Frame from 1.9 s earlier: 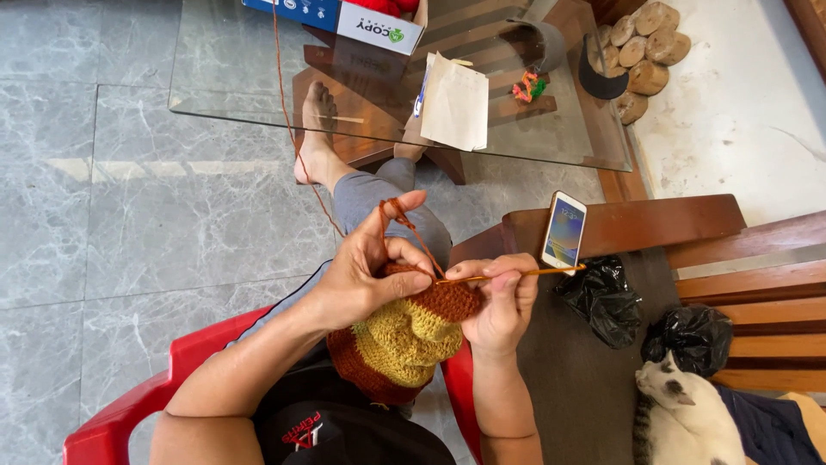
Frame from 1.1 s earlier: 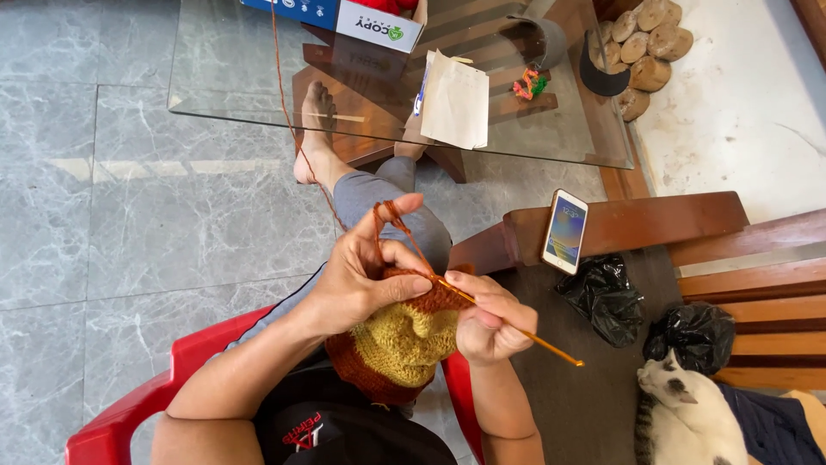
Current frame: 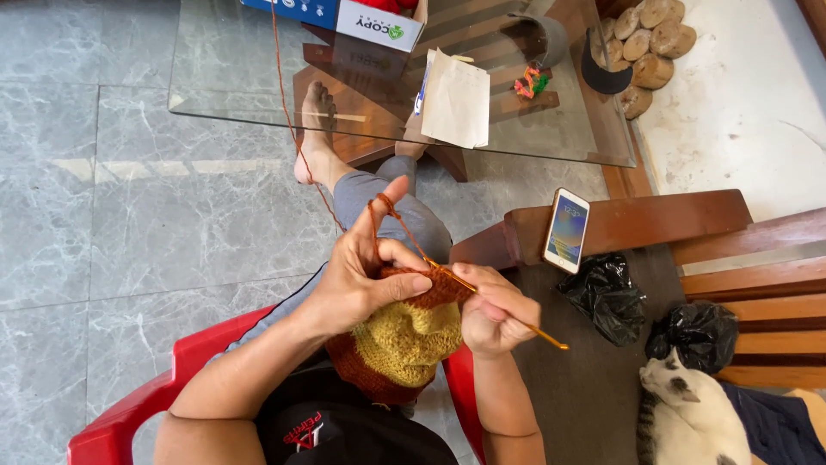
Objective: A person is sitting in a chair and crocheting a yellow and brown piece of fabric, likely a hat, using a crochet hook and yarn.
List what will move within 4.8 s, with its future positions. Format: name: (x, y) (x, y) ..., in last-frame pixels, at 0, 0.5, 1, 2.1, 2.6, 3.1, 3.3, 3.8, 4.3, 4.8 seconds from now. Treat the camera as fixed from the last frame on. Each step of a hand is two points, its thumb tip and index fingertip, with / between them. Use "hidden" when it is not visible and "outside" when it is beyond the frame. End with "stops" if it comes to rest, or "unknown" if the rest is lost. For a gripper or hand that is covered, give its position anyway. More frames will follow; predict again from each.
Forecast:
orange crochet hook: (496, 305) (481, 298) (489, 308) (475, 298) (509, 292) (487, 333) (440, 317) (507, 308) (446, 289) (515, 318)
yellow and brown crocheted hat: (400, 336) (399, 341) (400, 340) (399, 339) (401, 338) (399, 338) (392, 339) (395, 337) (399, 341) (432, 322)
brown yarn strand: (312, 178) (313, 180) (311, 180) (311, 177) (312, 177) (312, 175) (303, 175) (315, 178) (325, 175) (374, 168)
left hand: (431, 289)/(403, 184) (446, 292)/(416, 197) (440, 296)/(419, 189) (427, 292)/(433, 224) (420, 277)/(430, 229) (422, 275)/(420, 229) (421, 273)/(412, 213) (426, 283)/(429, 237) (434, 287)/(418, 210) (406, 286)/(406, 264)
right hand: (499, 317)/(479, 295) (479, 295)/(467, 287) (487, 321)/(479, 299) (476, 308)/(472, 298) (527, 298)/(506, 293) (467, 326)/(468, 322) (432, 317)/(433, 316) (519, 318)/(505, 309) (435, 297)/(441, 295) (517, 320)/(502, 308)

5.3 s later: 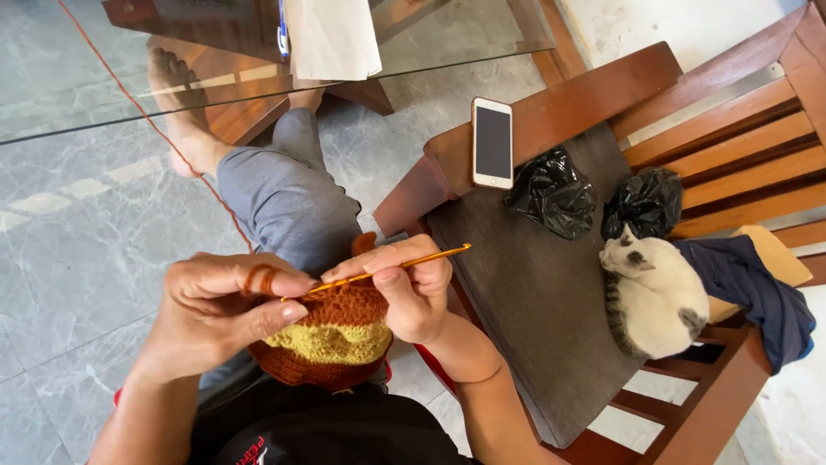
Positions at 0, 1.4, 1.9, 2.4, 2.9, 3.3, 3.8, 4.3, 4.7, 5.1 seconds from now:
orange crochet hook: (381, 271) (457, 254) (442, 242) (393, 298) (381, 274) (430, 286) (376, 287) (402, 256) (403, 289) (372, 291)
yellow and brown crocheted hat: (325, 336) (338, 347) (336, 341) (306, 362) (305, 361) (304, 361) (298, 369) (306, 356) (301, 365) (303, 366)
brown yarn strand: (192, 169) (91, 199) (60, 159) (136, 184) (117, 187) (128, 181) (119, 186) stops
left hand: (295, 316)/(301, 290) (311, 304)/(291, 315) (291, 287)/(314, 296) (350, 270)/(258, 163) (325, 310)/(280, 169) (330, 300)/(312, 186) (344, 300)/(284, 180) (307, 285)/(288, 198) (305, 267)/(276, 193) (326, 297)/(297, 201)
right hand: (380, 273)/(340, 274) (475, 251)/(458, 252) (461, 235)/(445, 238) (382, 294)/(386, 281) (379, 281)/(383, 270) (436, 294)/(426, 278) (359, 288)/(375, 283) (410, 256)/(409, 252) (389, 288)/(381, 282) (368, 305)/(363, 299)

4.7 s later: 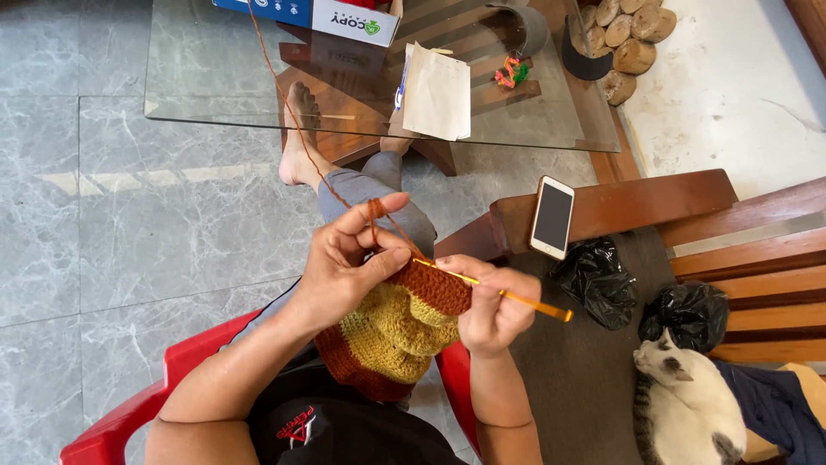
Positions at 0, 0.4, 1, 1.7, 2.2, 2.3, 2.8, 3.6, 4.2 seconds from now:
orange crochet hook: (490, 288) (454, 291) (450, 285) (486, 293) (511, 275) (507, 273) (446, 281) (504, 285) (500, 276)
brown yarn strand: (312, 160) (308, 161) (308, 158) (309, 160) (314, 157) (325, 170) (334, 164) (321, 158) (327, 161)
left hand: (410, 255)/(404, 193) (419, 283)/(415, 205) (430, 278)/(420, 206) (428, 285)/(429, 220) (390, 271)/(384, 277) (377, 288)/(399, 249) (431, 283)/(393, 174) (430, 286)/(424, 191) (422, 291)/(430, 204)
right hand: (482, 283)/(470, 280) (450, 300)/(443, 297) (435, 281)/(436, 280) (498, 291)/(487, 284) (523, 272)/(508, 274) (515, 271)/(503, 272) (444, 291)/(450, 285) (520, 290)/(510, 283) (514, 281)/(504, 276)

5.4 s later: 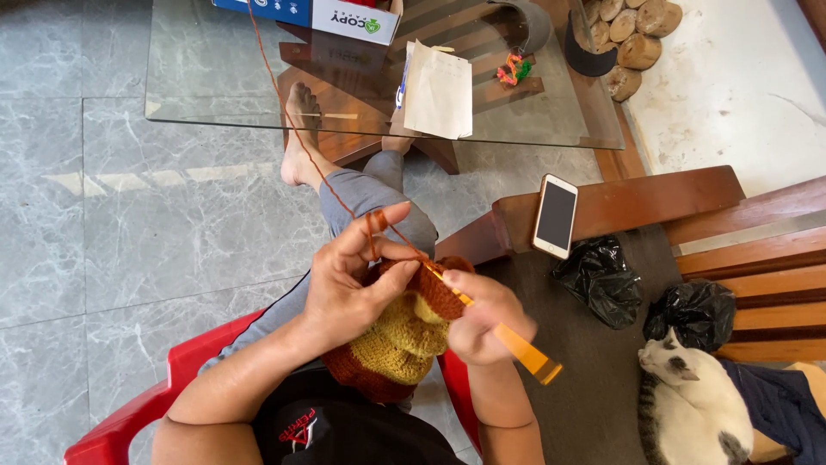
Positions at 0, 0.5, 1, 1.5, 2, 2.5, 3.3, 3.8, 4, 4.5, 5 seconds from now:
orange crochet hook: (488, 318) (485, 314) (471, 285) (484, 306) (483, 286) (505, 296) (518, 306) (464, 289) (476, 286) (507, 293) (441, 283)
brown yarn strand: (311, 159) (323, 163) (329, 163) (339, 162) (348, 161) (361, 160) (351, 161) (338, 163) (355, 161) (340, 167) (350, 161)
left hand: (414, 266)/(406, 205) (413, 272)/(409, 209) (436, 281)/(420, 198) (424, 291)/(424, 218) (436, 289)/(438, 234) (417, 323)/(414, 185) (413, 290)/(427, 210) (435, 286)/(424, 203) (424, 284)/(422, 207) (419, 278)/(418, 214) (423, 284)/(419, 211)
right hand: (472, 301)/(471, 291) (467, 308)/(462, 303) (462, 286)/(465, 283) (476, 301)/(472, 301) (484, 285)/(480, 284) (503, 290)/(506, 287) (521, 306)/(515, 302) (452, 284)/(461, 292) (480, 288)/(479, 291) (508, 295)/(509, 289) (437, 292)/(442, 298)

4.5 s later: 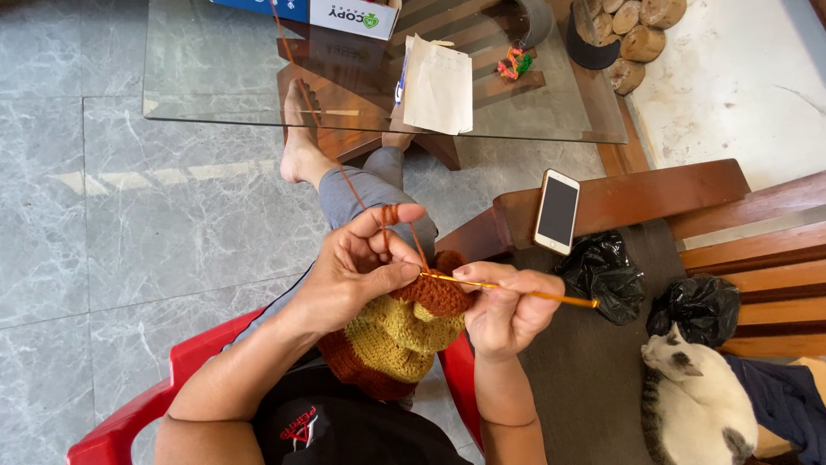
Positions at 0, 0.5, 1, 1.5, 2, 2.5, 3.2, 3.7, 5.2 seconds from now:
orange crochet hook: (508, 289) (442, 280) (505, 307) (502, 286) (507, 305) (454, 290) (506, 307) (466, 300) (480, 253)
yellow and brown crocheted hat: (394, 331) (390, 333) (392, 330) (397, 333) (398, 343) (394, 342) (392, 332) (392, 349) (398, 332)
brown yarn strand: (339, 163) (349, 157) (337, 161) (359, 159) (359, 159) (339, 163) (320, 160) (342, 168) (341, 163)
left hand: (420, 275)/(418, 210) (424, 281)/(420, 207) (418, 266)/(414, 218) (436, 283)/(436, 236) (422, 340)/(405, 175) (446, 279)/(381, 172) (418, 282)/(413, 186) (448, 301)/(429, 202) (423, 283)/(430, 218)
right hand: (510, 292)/(510, 286) (438, 288)/(443, 295) (504, 309)/(514, 307) (507, 288)/(510, 285) (503, 303)/(508, 291) (448, 287)/(463, 288) (500, 307)/(511, 303) (451, 294)/(460, 301) (491, 247)/(487, 246)

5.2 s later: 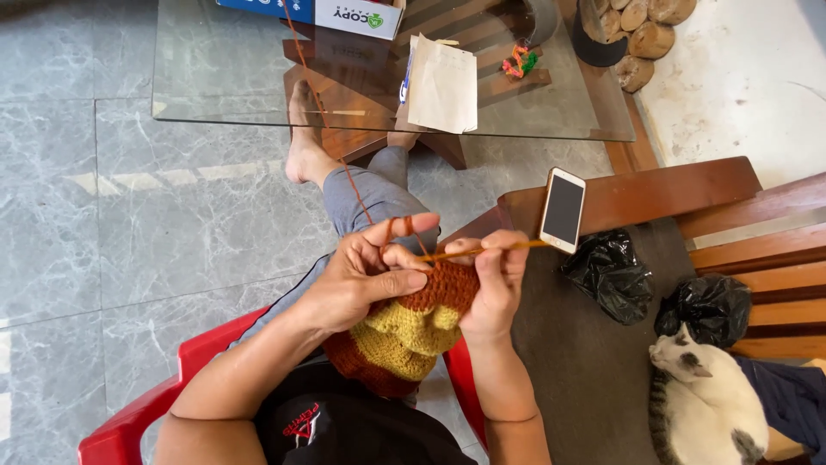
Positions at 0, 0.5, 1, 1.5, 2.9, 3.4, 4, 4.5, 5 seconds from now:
orange crochet hook: (483, 251) (506, 282) (465, 292) (502, 299) (504, 290) (495, 283) (467, 288) (466, 295) (509, 300)
brown yarn strand: (343, 161) (332, 162) (334, 160) (335, 161) (325, 162) (340, 162) (346, 161) (336, 164) (336, 162)
left hand: (425, 281)/(432, 216) (416, 269)/(421, 217) (425, 281)/(407, 193) (418, 284)/(425, 226) (412, 277)/(411, 203) (432, 272)/(407, 181) (443, 281)/(418, 192) (419, 285)/(421, 200) (405, 275)/(423, 223)
right hand: (493, 245)/(489, 244) (501, 274)/(505, 270) (447, 290)/(449, 289) (498, 299)/(497, 301) (514, 294)/(511, 290) (496, 279)/(494, 280) (450, 276)/(459, 279) (464, 299)/(469, 294) (521, 303)/(514, 298)

